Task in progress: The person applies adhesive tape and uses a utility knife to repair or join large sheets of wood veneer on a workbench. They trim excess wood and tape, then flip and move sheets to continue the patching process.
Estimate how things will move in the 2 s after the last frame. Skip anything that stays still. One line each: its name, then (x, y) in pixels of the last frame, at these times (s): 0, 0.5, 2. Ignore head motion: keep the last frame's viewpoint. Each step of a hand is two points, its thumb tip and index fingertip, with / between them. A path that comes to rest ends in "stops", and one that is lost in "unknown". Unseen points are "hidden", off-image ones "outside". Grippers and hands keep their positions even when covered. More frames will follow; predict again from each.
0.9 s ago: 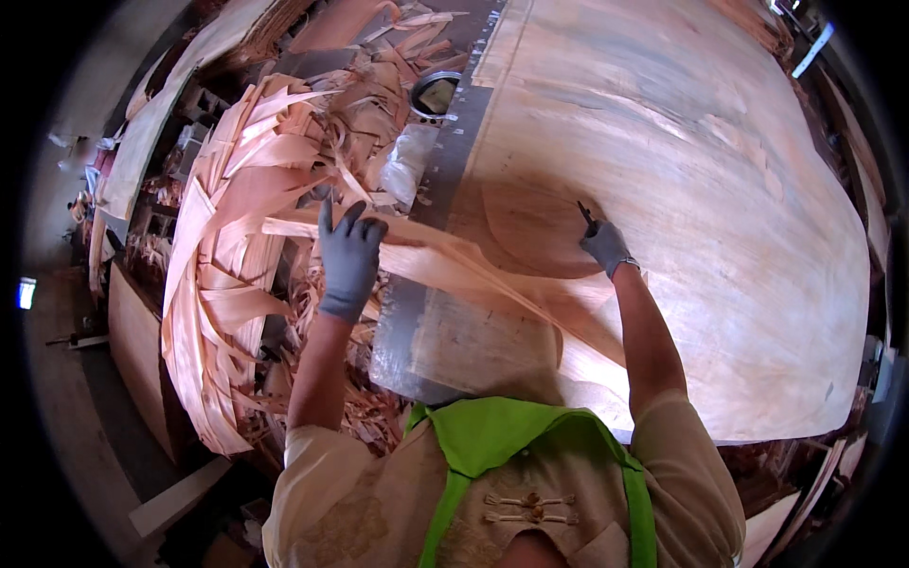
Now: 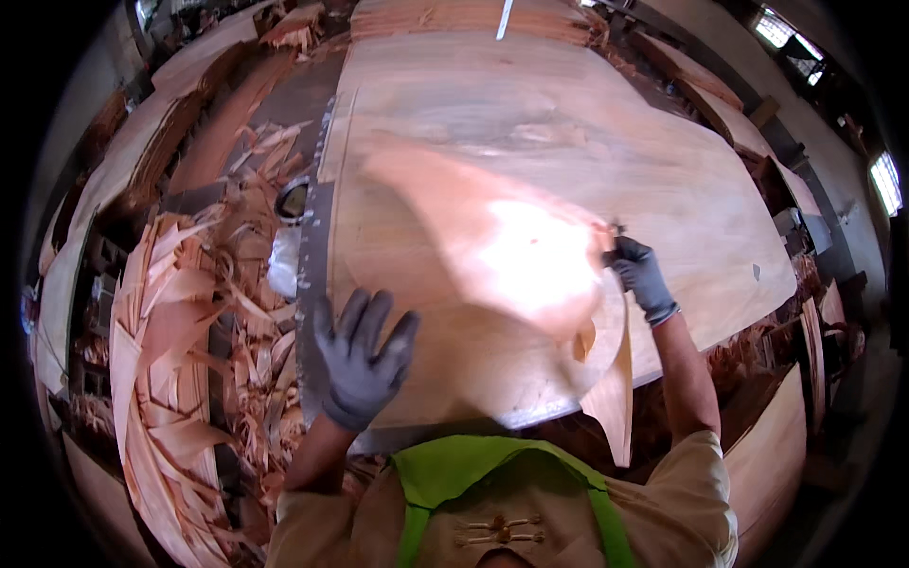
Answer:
long wood veneer strip: (540, 277) (647, 254) (647, 254)
dark utility knife: (615, 244) (660, 137) (569, 223)
white adhesive tape strip: (506, 17) (506, 17) (572, 200)
left hand: (398, 335)/(407, 313) (445, 318)/(445, 280) (544, 113)/(542, 110)
right hand: (608, 260)/(605, 257) (646, 147)/(657, 139) (523, 231)/(523, 239)

